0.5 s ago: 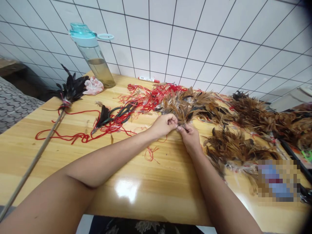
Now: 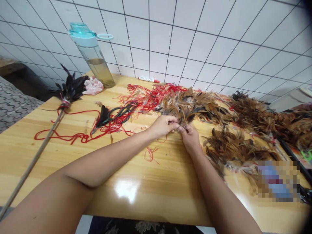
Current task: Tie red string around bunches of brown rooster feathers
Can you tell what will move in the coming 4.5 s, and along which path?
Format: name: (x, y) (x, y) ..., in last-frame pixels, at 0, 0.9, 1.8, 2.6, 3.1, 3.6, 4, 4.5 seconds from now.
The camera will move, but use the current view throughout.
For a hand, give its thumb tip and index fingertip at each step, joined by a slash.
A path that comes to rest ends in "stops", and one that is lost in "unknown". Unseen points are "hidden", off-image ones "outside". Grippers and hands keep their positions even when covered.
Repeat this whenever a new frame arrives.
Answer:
small bunch of brown rooster feathers: (184, 118) (175, 117) (174, 116) (178, 120) (182, 118) (177, 116) (178, 119) (189, 112)
right hand: (179, 127)/(178, 130) (173, 129)/(173, 133) (177, 128)/(176, 126) (178, 128)/(178, 134) (178, 127)/(178, 133) (176, 128)/(175, 133) (174, 133)/(174, 136) (187, 122)/(186, 127)

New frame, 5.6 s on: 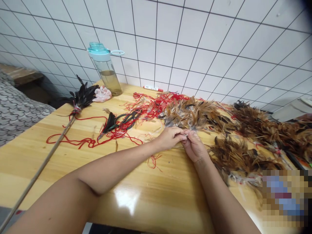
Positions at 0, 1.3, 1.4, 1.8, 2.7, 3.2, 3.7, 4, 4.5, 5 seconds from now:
long looped red string: (87, 142) (87, 142) (87, 142) (87, 142) (87, 136) (70, 117) (51, 97) (28, 101) (97, 136) (72, 135)
left hand: (186, 137)/(185, 140) (186, 139)/(181, 138) (186, 138)/(181, 138) (181, 124)/(179, 125) (92, 140)/(93, 136) (61, 116)/(61, 117) (24, 77)/(19, 81) outside (97, 130)/(100, 130) (108, 131)/(110, 134)
right hand: (189, 131)/(186, 133) (184, 133)/(184, 133) (184, 133)/(184, 134) (183, 133)/(184, 136) (185, 135)/(186, 137) unknown

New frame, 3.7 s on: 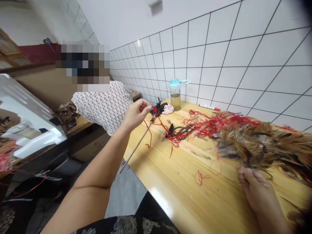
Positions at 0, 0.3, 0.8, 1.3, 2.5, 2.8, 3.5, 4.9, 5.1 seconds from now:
small bunch of brown rooster feathers: hidden hidden (248, 157) (249, 158) (249, 157) (249, 158) (249, 158) (232, 148) (217, 140)
long looped red string: (154, 114) (145, 115) (162, 139) (151, 134) (160, 139) (153, 134) (161, 139) (149, 139) (149, 139)
left hand: (151, 107)/(149, 108) (143, 106)/(142, 107) (164, 136)/(165, 136) (168, 138)/(169, 140) (162, 135)/(162, 136) (165, 143)/(167, 142) (164, 135)/(162, 136) (172, 128)/(175, 128) (177, 121)/(177, 120)

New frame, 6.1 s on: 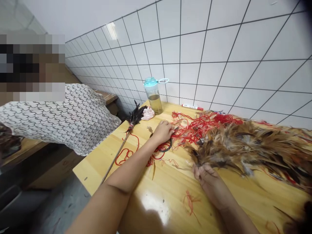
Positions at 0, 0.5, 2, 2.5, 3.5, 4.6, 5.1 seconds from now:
small bunch of brown rooster feathers: (200, 155) (200, 155) (209, 149) (211, 150) (215, 156) (214, 148) (217, 151)
short piece of red string: (175, 129) (162, 112) (203, 162) (207, 171) hidden (208, 170) (209, 175)
left hand: (174, 130)/(173, 131) (162, 111)/(162, 112) (201, 158)/(196, 157) (205, 167)/(202, 168) (206, 168)/(202, 170) (199, 165)/(197, 167) (214, 167)/(209, 166)
right hand: (199, 168)/(205, 177) (199, 168)/(202, 176) (205, 159)/(202, 165) (212, 160)/(209, 167) (203, 167)/(199, 167) (211, 157)/(210, 164) (214, 158)/(214, 164)

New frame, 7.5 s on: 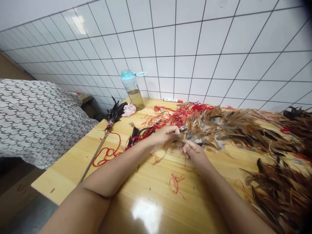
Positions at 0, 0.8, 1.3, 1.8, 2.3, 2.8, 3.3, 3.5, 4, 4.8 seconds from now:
small bunch of brown rooster feathers: (175, 142) (193, 131) (192, 133) (191, 134) (187, 137) (186, 137) (187, 137) (187, 137) (191, 135) (190, 133)
short piece of red string: (185, 155) (186, 143) (184, 145) (185, 147) (179, 148) (177, 147) (179, 150) (179, 150) (182, 142) (182, 143)
left hand: (183, 137)/(180, 139) (186, 138)/(186, 142) (186, 142)/(187, 142) (183, 144)/(187, 147) (178, 146)/(185, 152) (176, 145)/(183, 149) (178, 149)/(184, 151) (179, 150)/(183, 151) (184, 143)/(184, 144) (184, 142)/(184, 142)
right hand: (182, 143)/(184, 152) (186, 142)/(187, 142) (185, 140)/(187, 148) (190, 137)/(186, 152) (182, 154)/(175, 155) (181, 155)/(171, 151) (181, 155)/(177, 160) (181, 154)/(179, 161) (181, 149)/(182, 153) (179, 145)/(181, 148)

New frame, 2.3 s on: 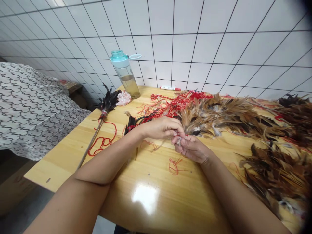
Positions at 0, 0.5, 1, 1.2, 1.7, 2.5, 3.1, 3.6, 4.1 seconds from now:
short piece of red string: (177, 136) (176, 135) (177, 137) (178, 138) (181, 129) (181, 131) (182, 131) (179, 130) (182, 130)
left hand: (177, 134)/(184, 139) (175, 133)/(182, 136) (176, 137)/(183, 139) (178, 137)/(181, 139) (183, 131)/(183, 131) (183, 130)/(183, 130) (186, 130)/(183, 130) (180, 132)/(179, 129) (181, 130)/(184, 130)
right hand: (182, 141)/(174, 142) (180, 142)/(170, 138) (180, 142)/(176, 147) (180, 141)/(178, 148) (180, 136)/(181, 140) (178, 133)/(180, 135) (179, 130)/(180, 135) (185, 129)/(186, 129) (184, 131)/(181, 132)

